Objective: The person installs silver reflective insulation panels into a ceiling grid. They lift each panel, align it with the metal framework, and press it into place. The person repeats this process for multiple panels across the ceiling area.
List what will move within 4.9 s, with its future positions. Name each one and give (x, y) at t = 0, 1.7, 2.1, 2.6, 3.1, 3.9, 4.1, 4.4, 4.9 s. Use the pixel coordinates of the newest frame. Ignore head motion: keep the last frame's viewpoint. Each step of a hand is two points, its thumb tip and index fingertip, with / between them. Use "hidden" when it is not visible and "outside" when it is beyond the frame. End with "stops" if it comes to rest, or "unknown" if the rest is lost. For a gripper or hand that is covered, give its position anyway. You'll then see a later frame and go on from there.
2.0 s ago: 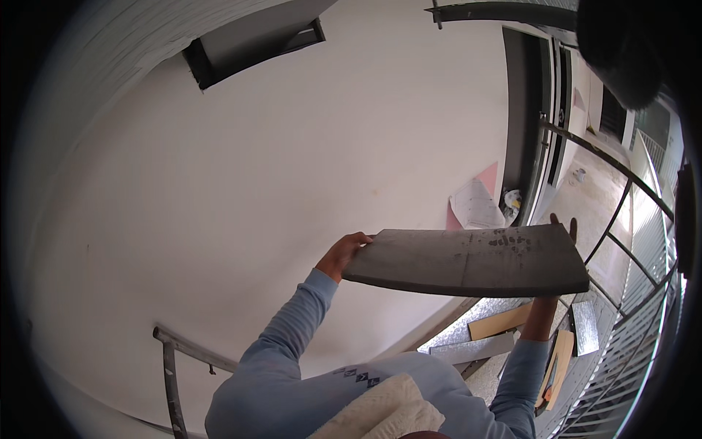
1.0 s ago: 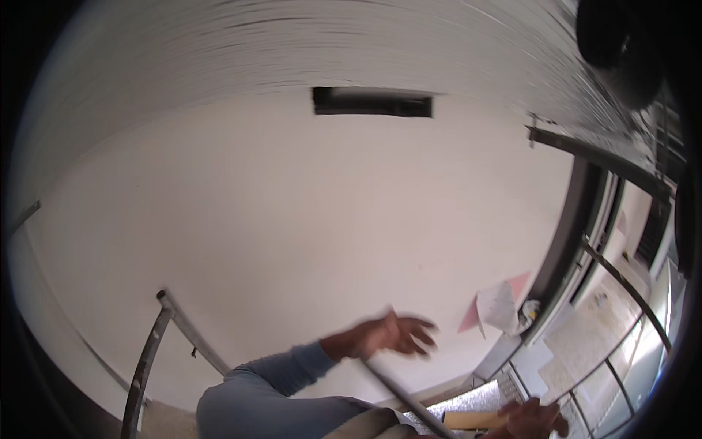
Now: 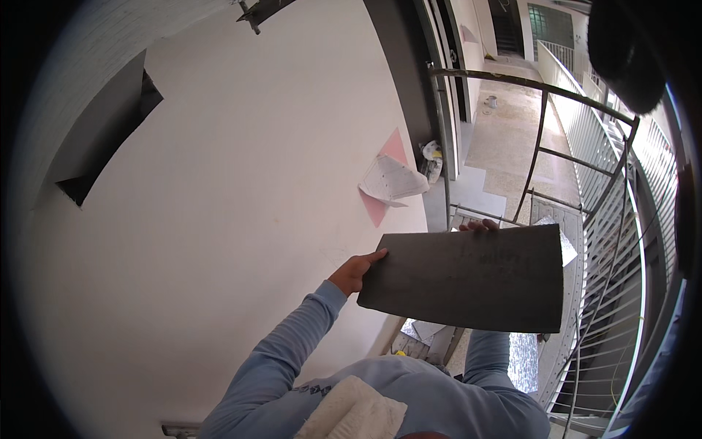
foil-faced grey foam insulation panel: (466, 278) (135, 89) (119, 89) (108, 91) (104, 101) (91, 109) (92, 111) (90, 117) (90, 116)
left hand: (384, 250)/(389, 261) (95, 181)/(84, 179) (86, 179)/(79, 180) (88, 180)/(78, 181) (86, 177)/(72, 182) (79, 175)/(68, 178) stops
right hand: (508, 239)/(487, 220) (189, 68)/(200, 39) (151, 89)/(172, 55) (144, 97)/(162, 66) (138, 100)/(154, 70) (135, 97)/(151, 64) (136, 98)/(151, 67) (137, 96)/(152, 66) (140, 93)/(155, 63)

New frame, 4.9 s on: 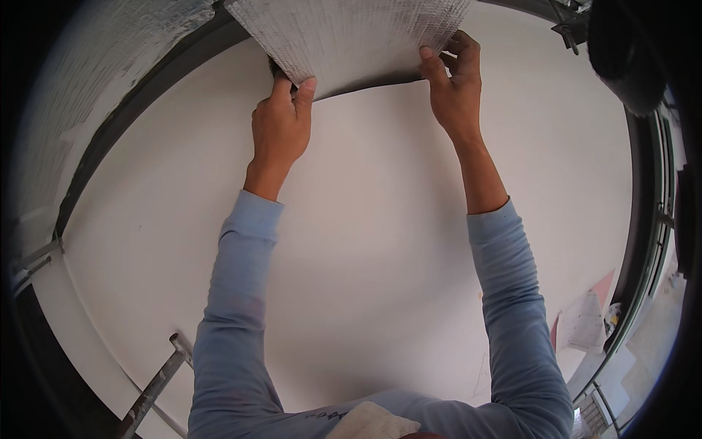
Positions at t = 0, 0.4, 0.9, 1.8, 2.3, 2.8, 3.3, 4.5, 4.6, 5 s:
foil-faced grey foam insulation panel: (353, 35) (353, 35) (351, 33) (387, 34) (381, 18) (378, 23) (334, 14) (324, 10) (323, 10) (350, 20)
left hand: (312, 82)/(299, 80) (311, 80)/(298, 79) (308, 80)/(297, 75) (319, 74)/(295, 60) (331, 74)/(296, 73) (326, 73)/(294, 60) (294, 75)/(260, 64) (295, 77)/(263, 67) (297, 78)/(263, 67) (303, 82)/(288, 76)
right hand: (424, 50)/(447, 36) (423, 50)/(445, 34) (422, 46)/(443, 32) (433, 40)/(458, 28) (441, 38)/(468, 29) (438, 39)/(459, 29) (417, 44)/(434, 25) (413, 45)/(434, 23) (412, 46)/(432, 22) (425, 45)/(441, 27)

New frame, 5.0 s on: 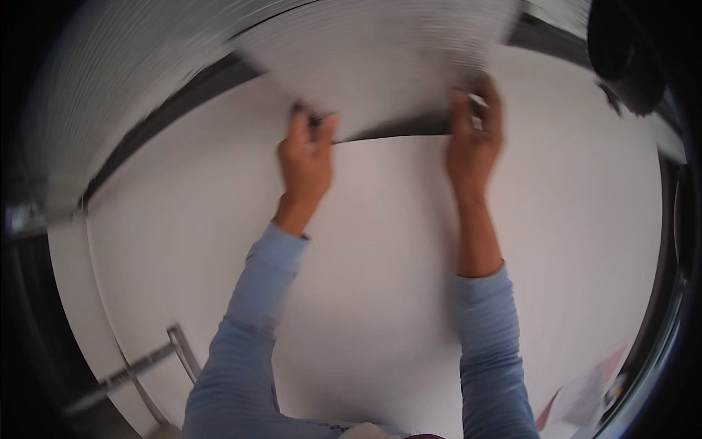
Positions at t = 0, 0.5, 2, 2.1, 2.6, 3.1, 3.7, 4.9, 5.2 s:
foil-faced grey foam insulation panel: (384, 60) (424, 50) (400, 67) (384, 69) (364, 72) (351, 55) (350, 52) (432, 59) (425, 68)
left hand: (332, 119)/(319, 110) (357, 120)/(333, 102) (337, 113)/(326, 117) (334, 112)/(320, 112) (324, 105)/(317, 116) (320, 102)/(309, 110) (319, 109)/(307, 109) (358, 134)/(344, 125) (356, 128)/(340, 124)
right hand: (458, 94)/(478, 76) (470, 90)/(506, 79) (459, 98)/(484, 77) (454, 97)/(477, 75) (445, 96)/(474, 70) (449, 98)/(456, 82) (469, 112)/(469, 85) (470, 116)/(481, 108) (465, 119)/(480, 112)

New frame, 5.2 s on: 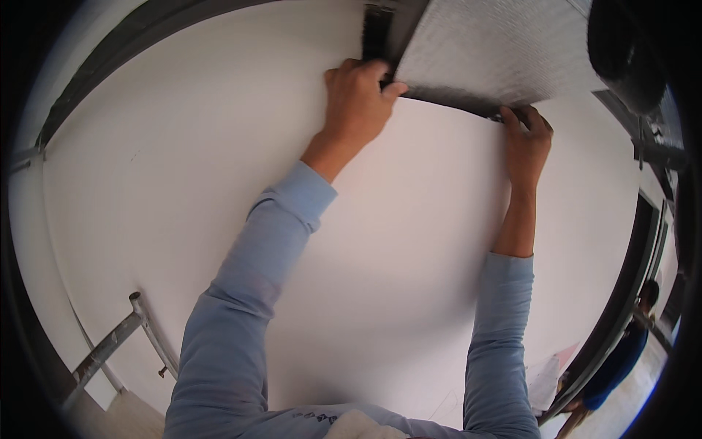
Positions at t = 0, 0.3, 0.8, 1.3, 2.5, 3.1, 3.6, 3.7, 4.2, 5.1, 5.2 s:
foil-faced grey foam insulation panel: (488, 53) (485, 61) (475, 52) (483, 48) (471, 76) (471, 80) (496, 56) (516, 52) (531, 48) (446, 81) (438, 86)
left hand: (401, 86)/(384, 76) (398, 81)/(383, 76) (359, 77)/(361, 55) (383, 85)/(368, 78) (397, 88)/(383, 85) (380, 87)/(375, 75) (504, 49)/(505, 55) (505, 28)/(500, 45) outside/(493, 35) (419, 106)/(399, 103) (428, 112)/(397, 112)
right hand: (504, 110)/(516, 108) (502, 108)/(510, 106) (502, 112)/(512, 107) (497, 110)/(505, 108) (417, 100)/(425, 98) (389, 93)/(399, 95) (518, 78)/(496, 88) (566, 64)/(530, 70) (582, 59)/(545, 69) (449, 110)/(449, 113) (433, 102)/(433, 94)

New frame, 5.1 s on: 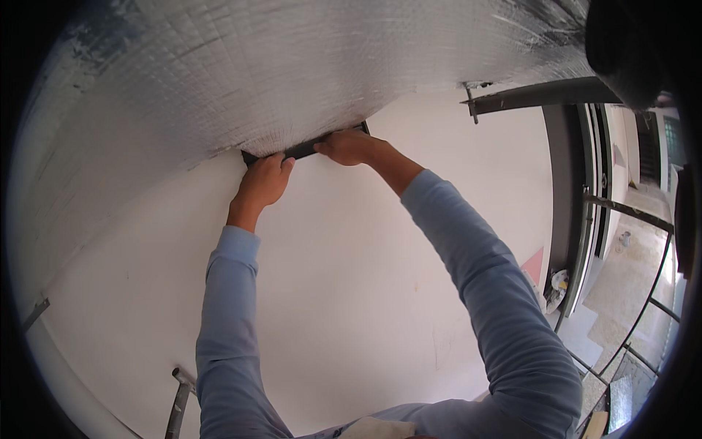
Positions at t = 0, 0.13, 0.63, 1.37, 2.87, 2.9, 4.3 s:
left hand: (293, 160)/(283, 158) (303, 156)/(286, 160) (318, 146)/(291, 140) (307, 163)/(298, 153) (302, 166)/(291, 154) (296, 174)/(286, 158) (236, 129)/(229, 124)
right hand: (317, 147)/(322, 144) (303, 148)/(305, 136) (296, 146)/(296, 132) (300, 156)/(303, 170) (364, 124)/(400, 102) (381, 124)/(405, 107) (418, 106)/(414, 90)

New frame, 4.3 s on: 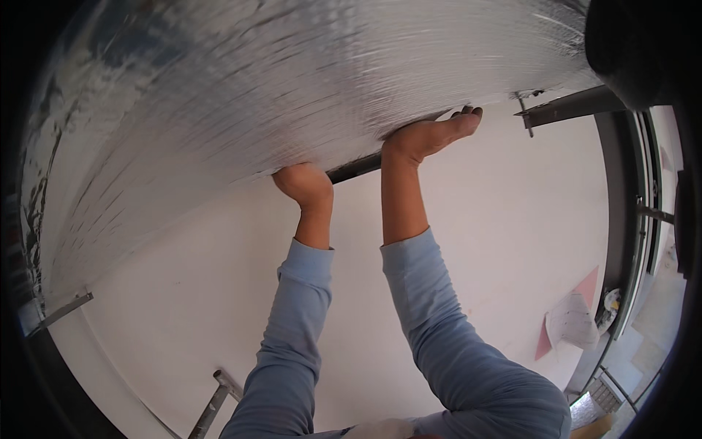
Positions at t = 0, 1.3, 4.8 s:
left hand: (290, 147)/(282, 142) (295, 148)/(289, 136) outside
right hand: (471, 121)/(466, 103) (407, 135)/(389, 113) unknown

